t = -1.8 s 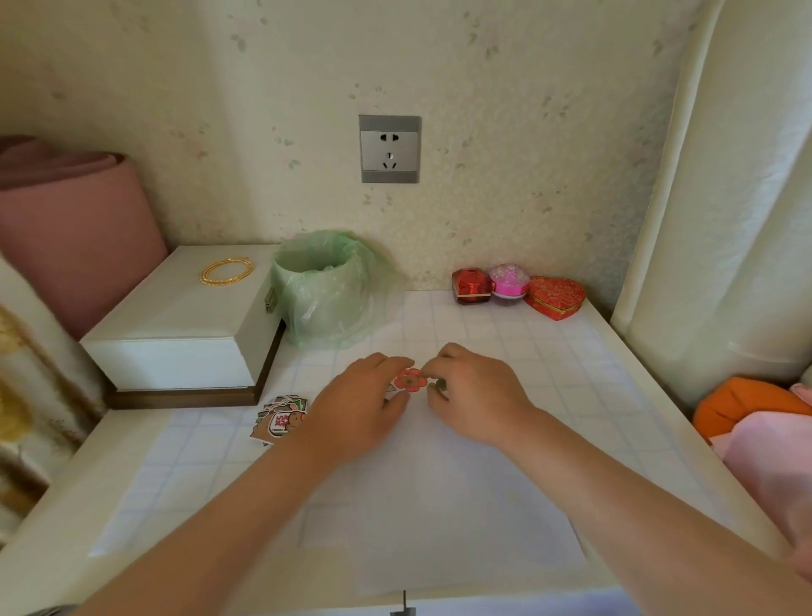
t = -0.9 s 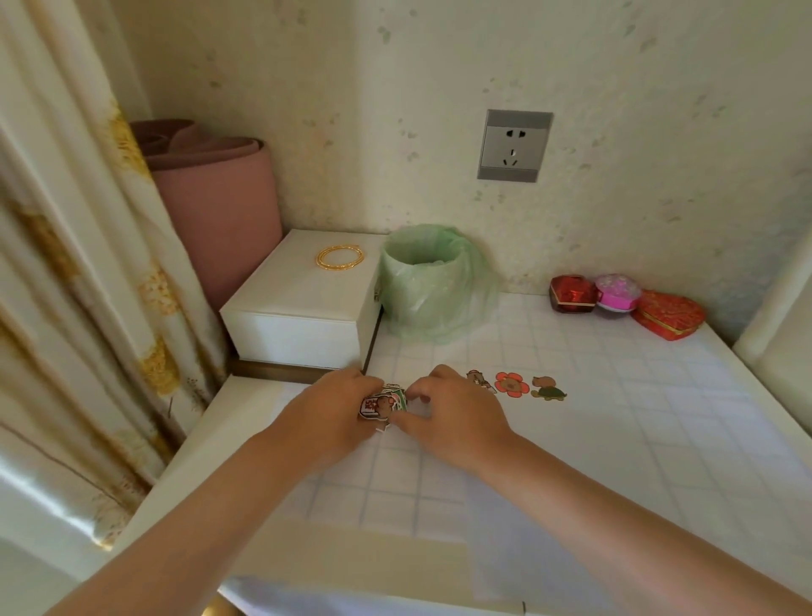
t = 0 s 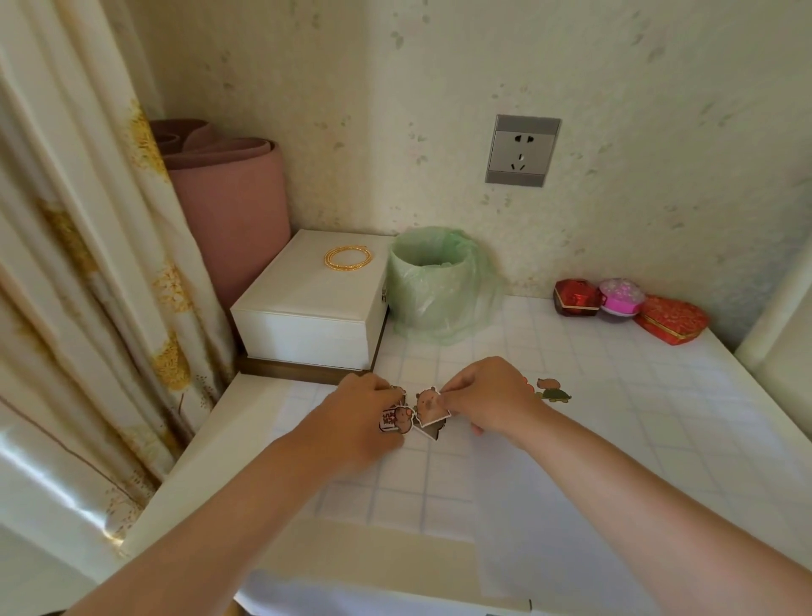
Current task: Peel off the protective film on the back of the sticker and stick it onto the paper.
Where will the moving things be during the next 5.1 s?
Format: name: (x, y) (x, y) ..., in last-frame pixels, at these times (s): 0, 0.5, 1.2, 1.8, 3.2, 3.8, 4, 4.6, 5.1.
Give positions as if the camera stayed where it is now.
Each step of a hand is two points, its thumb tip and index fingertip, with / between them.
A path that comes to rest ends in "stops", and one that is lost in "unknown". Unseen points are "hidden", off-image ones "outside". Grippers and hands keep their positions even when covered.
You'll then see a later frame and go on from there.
brown capybara sticker: (430, 408) (468, 382) (469, 355) (468, 362) (468, 352) (468, 351) (473, 351) (478, 343) (457, 334)
white sticker backing film: hidden hidden hidden hidden hidden hidden hidden (485, 343) (466, 334)
left hand: (405, 429)/(408, 385) (424, 362)/(435, 339) (471, 349)/(463, 336) (468, 348)/(467, 350) (476, 339)/(478, 338) (475, 337)/(475, 332) (480, 340)/(465, 319) (478, 340)/(478, 349) (457, 336)/(448, 345)
right hand: (443, 400)/(440, 403) (481, 375)/(473, 373) (480, 359)/(483, 355) (481, 349)/(480, 357) (490, 342)/(484, 361) (492, 340)/(484, 355) (492, 340)/(484, 355) (483, 331)/(489, 351) (468, 329)/(467, 344)

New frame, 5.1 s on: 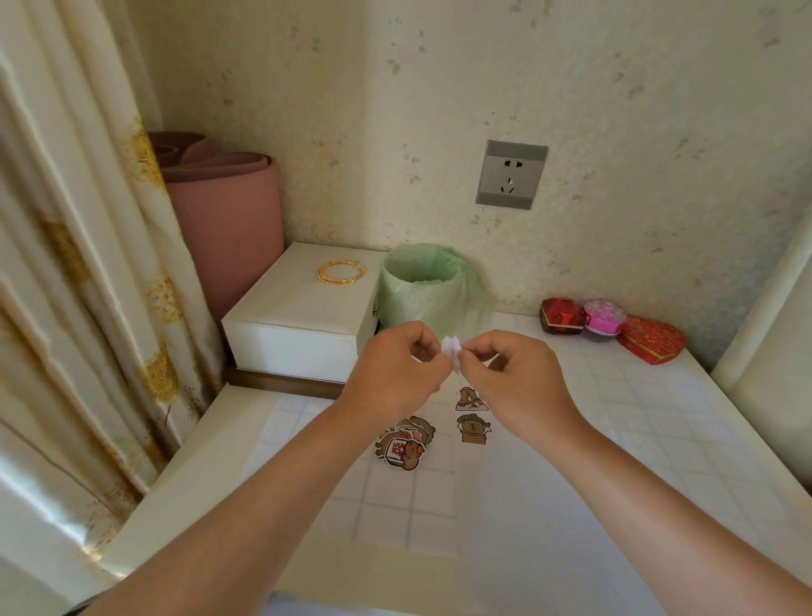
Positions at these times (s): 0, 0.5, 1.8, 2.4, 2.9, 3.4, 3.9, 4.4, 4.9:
brown capybara sticker: (447, 352) (364, 309) hidden (505, 404) (505, 357) (531, 366) (515, 433) stops
white sticker backing film: (455, 352) (429, 298) hidden hidden hidden hidden hidden hidden hidden
left hand: (447, 353)/(438, 362) (341, 319)/(343, 333) (450, 365)/(451, 373) (502, 376)/(500, 380) (492, 344)/(492, 347) (507, 370)/(511, 360) (487, 441)/(487, 406) stops
right hand: (457, 347)/(457, 362) (445, 302)/(437, 319) (486, 361)/(486, 362) (513, 389)/(503, 390) (521, 354)/(519, 353) (548, 364)/(545, 366) (521, 421)/(522, 431) stops

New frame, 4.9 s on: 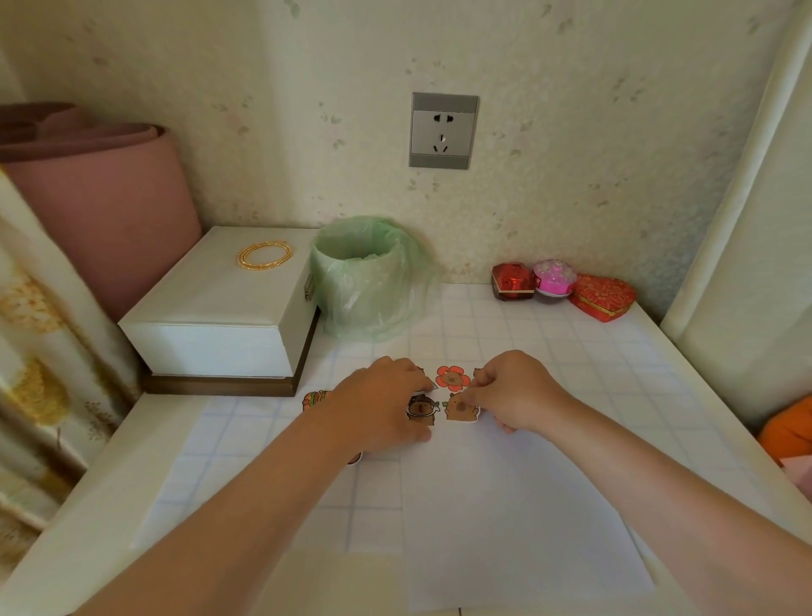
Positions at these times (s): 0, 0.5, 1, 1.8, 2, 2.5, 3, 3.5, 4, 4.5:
left hand: (432, 424)/(438, 378) (429, 420)/(455, 391) (454, 411)/(461, 386) (474, 468)/(468, 397) (476, 468)/(465, 398) (459, 453)/(450, 417) (464, 446)/(459, 404) (467, 454)/(452, 387) (363, 381)/(383, 368) (340, 449)/(339, 433)
right hand: (466, 393)/(475, 407) (460, 402)/(471, 407) (493, 390)/(479, 388) (509, 445)/(470, 427) (506, 438)/(471, 430) (504, 433)/(474, 423) (495, 441)/(470, 411) (492, 438)/(471, 415) (416, 405)/(400, 403) (336, 453)/(344, 430)

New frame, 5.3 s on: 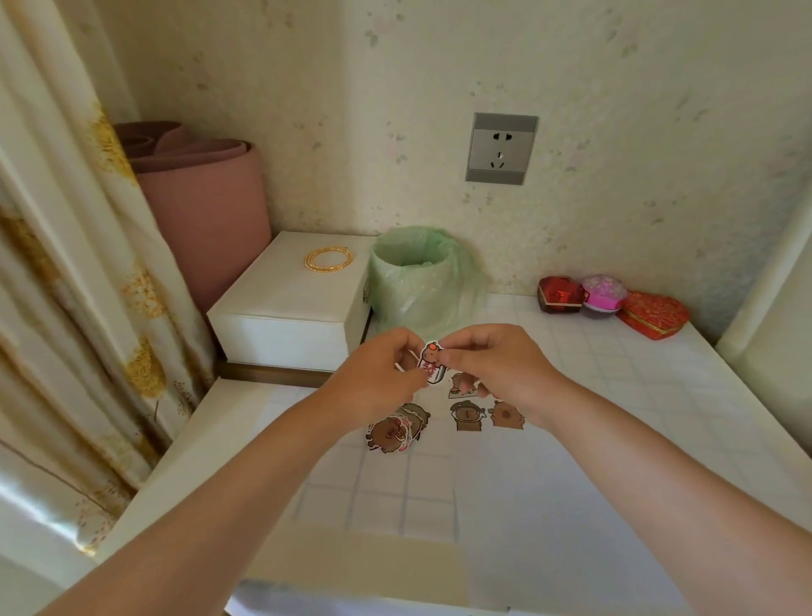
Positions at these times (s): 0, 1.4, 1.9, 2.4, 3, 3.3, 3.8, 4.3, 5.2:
capybara mahjong tile sticker: (433, 362) (479, 334) (475, 342) (470, 331) (469, 324) (467, 325) (469, 329) (479, 325) (485, 333)
left hand: (430, 369)/(428, 362) (486, 329)/(483, 335) (481, 339)/(478, 343) (478, 328)/(482, 332) (477, 319)/(482, 326) (472, 324)/(479, 327) (474, 330)/(482, 333) (480, 321)/(475, 305) (475, 329)/(481, 337)
right hand: (435, 356)/(435, 351) (493, 342)/(487, 346) (492, 339)/(489, 348) (490, 328)/(483, 340) (487, 324)/(479, 337) (487, 325)/(483, 338) (496, 333)/(488, 346) (495, 326)/(491, 345) (495, 323)/(489, 335)

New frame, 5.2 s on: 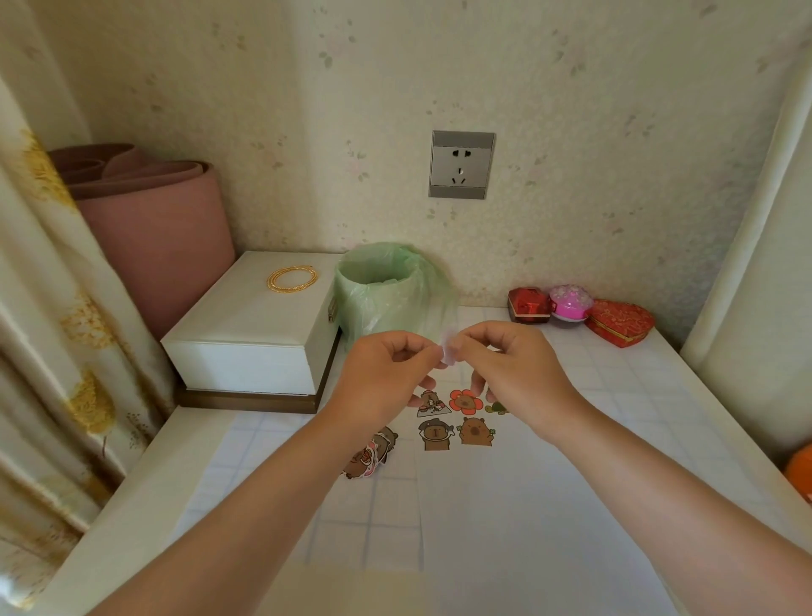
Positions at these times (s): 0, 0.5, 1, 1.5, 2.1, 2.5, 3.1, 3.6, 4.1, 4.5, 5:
capybara mahjong tile sticker: (445, 352) (409, 338) (345, 304) (361, 309) (450, 360) (484, 361) (513, 399) (512, 394) (530, 407) (516, 432) (512, 432)
white sticker backing film: (452, 352) (433, 339) (387, 264) hidden hidden hidden hidden hidden hidden hidden hidden
left hand: (436, 347)/(443, 356) (393, 333)/(396, 343) (326, 308)/(329, 318) (346, 308)/(342, 323) (433, 356)/(425, 368) (466, 367)/(453, 385) (490, 386)/(496, 396) (501, 389)/(501, 395) (480, 410)/(487, 403) (496, 448)/(485, 406) (495, 449)/(483, 411)
right hand: (455, 340)/(450, 353) (450, 339)/(446, 350) (395, 262)/(393, 274) (395, 266)/(403, 287) (470, 364)/(466, 381) (493, 368)/(490, 377) (534, 393)/(527, 404) (524, 385)/(521, 394) (538, 399)/(540, 404) (509, 420)/(519, 426) (503, 422)/(514, 425)

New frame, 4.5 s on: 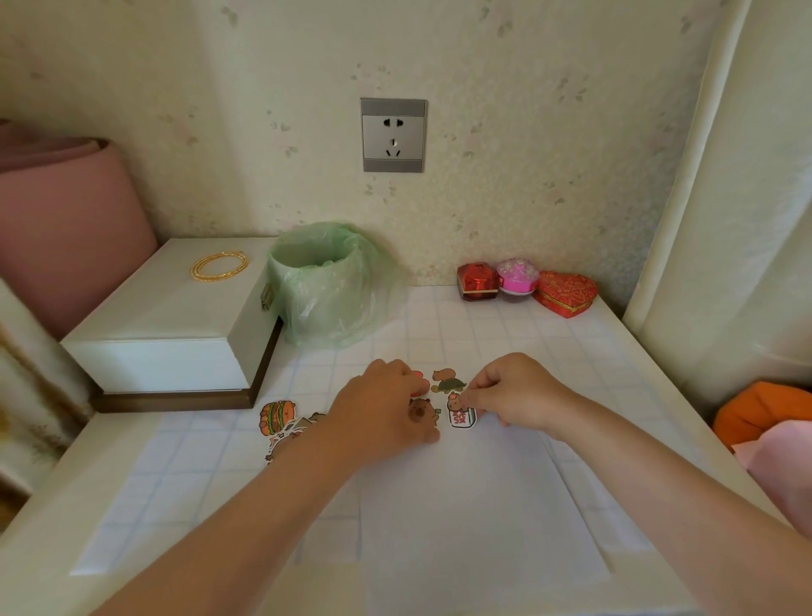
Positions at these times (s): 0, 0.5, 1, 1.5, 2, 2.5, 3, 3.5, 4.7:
left hand: (439, 428)/(430, 387) (439, 429)/(428, 391) (438, 427)/(443, 387) (434, 431)/(448, 421) (448, 457)/(462, 412) (444, 456)/(458, 420) (448, 454)/(447, 418) (453, 450)/(442, 409) (293, 430)/(302, 411)
right hand: (453, 398)/(463, 403) (448, 401)/(459, 403) (451, 399)/(460, 400) (459, 397)/(471, 382) (493, 420)/(456, 393) (504, 443)/(464, 433) (488, 423)/(470, 421) (484, 427)/(485, 442) (296, 438)/(310, 419)

